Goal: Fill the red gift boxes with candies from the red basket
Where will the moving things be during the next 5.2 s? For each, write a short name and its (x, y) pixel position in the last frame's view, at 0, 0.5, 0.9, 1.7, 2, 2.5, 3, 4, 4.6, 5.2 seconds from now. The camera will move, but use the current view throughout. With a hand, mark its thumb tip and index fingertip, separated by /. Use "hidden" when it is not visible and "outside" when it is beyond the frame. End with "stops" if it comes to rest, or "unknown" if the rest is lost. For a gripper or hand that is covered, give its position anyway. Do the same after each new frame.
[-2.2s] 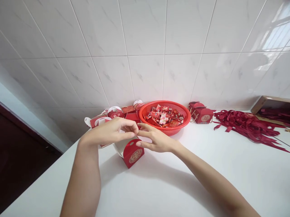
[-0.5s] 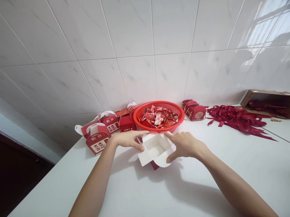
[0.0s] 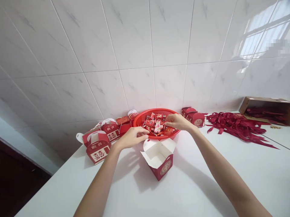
left hand: (149, 136)/(150, 135) (149, 141)/(154, 137) (154, 141)/(152, 139) (155, 139)/(154, 140) (157, 138)/(153, 138) (157, 138)/(154, 137) (158, 133)/(155, 132) (157, 121)/(157, 121) (157, 122)/(158, 117) (155, 129)/(159, 131)
right hand: (164, 124)/(166, 124) (162, 135)/(161, 125) (163, 137)/(160, 128) (163, 135)/(161, 128) (164, 134)/(162, 128) (166, 133)/(163, 129) (165, 130)/(163, 126) (161, 120)/(163, 122) (162, 116)/(162, 116) (168, 120)/(163, 116)

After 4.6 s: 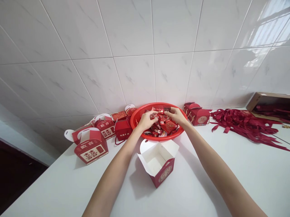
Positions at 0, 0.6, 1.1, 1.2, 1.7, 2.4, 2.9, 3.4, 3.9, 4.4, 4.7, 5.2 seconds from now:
left hand: (157, 119)/(159, 114) (154, 127)/(159, 128) (157, 134)/(158, 134) (158, 134)/(158, 134) (151, 127)/(155, 126) (152, 135)/(157, 126) (156, 129)/(159, 124) (157, 122)/(157, 118) (155, 127)/(156, 126) (155, 120)/(156, 117) (150, 118)/(150, 111) (157, 121)/(159, 120)
right hand: (163, 112)/(163, 112) (169, 117)/(163, 112) (167, 115)/(165, 112) (167, 116)/(165, 110) (168, 113)/(169, 111) (166, 116)/(166, 112) (166, 116)/(165, 112) (166, 117)/(165, 113) (166, 117)/(165, 113) (166, 116)/(166, 111) (167, 115)/(168, 111) (167, 113)/(170, 111)

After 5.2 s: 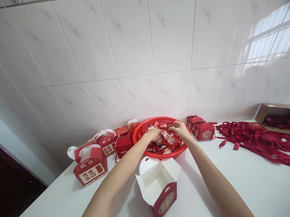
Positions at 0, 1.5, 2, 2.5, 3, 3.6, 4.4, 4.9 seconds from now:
left hand: (159, 136)/(161, 135) (164, 135)/(164, 134) (161, 142)/(166, 134) (163, 145)/(168, 140) (158, 133)/(160, 135) (165, 150)/(169, 143) (160, 148)/(166, 145) (159, 150)/(158, 146)
right hand: (168, 128)/(171, 127) (171, 122)/(174, 122) (171, 122)/(175, 121) (170, 125)/(173, 122) stops

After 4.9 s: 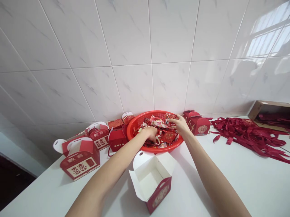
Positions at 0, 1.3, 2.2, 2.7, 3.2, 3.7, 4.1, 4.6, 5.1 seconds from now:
left hand: (154, 144)/(153, 140) (162, 125)/(160, 122) (163, 125)/(159, 130) (159, 127)/(160, 131) (161, 144)/(163, 147) (160, 132)/(160, 132) (168, 146)/(173, 139) (161, 141)/(164, 139) (168, 147)/(171, 144)

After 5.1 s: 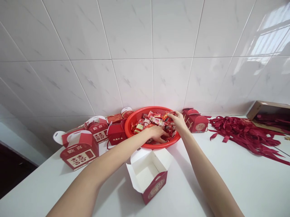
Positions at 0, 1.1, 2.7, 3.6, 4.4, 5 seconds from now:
left hand: (165, 143)/(168, 140) (158, 124)/(160, 121) (157, 137)/(164, 136) (153, 121)/(157, 120) (158, 140)/(162, 135) (155, 138)/(159, 135)

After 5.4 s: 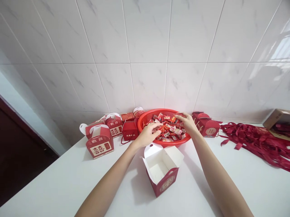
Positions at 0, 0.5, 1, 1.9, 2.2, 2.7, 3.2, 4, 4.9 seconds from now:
red gift box with white interior: (162, 169) (162, 169) (162, 169) (162, 169) (162, 169) (162, 169) (162, 169) (162, 169) (160, 176)
handful of red wrapped candies: (178, 119) (168, 143) (160, 163) (160, 176) stops
small bunch of red and white wrapped candies: hidden hidden hidden hidden (167, 134) (166, 128) (166, 127) (166, 120) (160, 173)
left hand: (160, 130)/(164, 126) (157, 136)/(158, 139) (158, 136)/(160, 137) (160, 143)/(165, 133) (163, 144)/(166, 139) (165, 134)/(168, 123) (167, 132)/(169, 123) (170, 126)/(170, 122) (150, 167)/(158, 154)
right hand: (174, 116)/(175, 115) (162, 137)/(160, 133) (155, 157)/(152, 155) (169, 133)/(169, 132) (170, 139)/(168, 134) (168, 134)/(171, 134) (167, 132)/(176, 131) (167, 128)/(168, 128) (172, 176)/(170, 163)

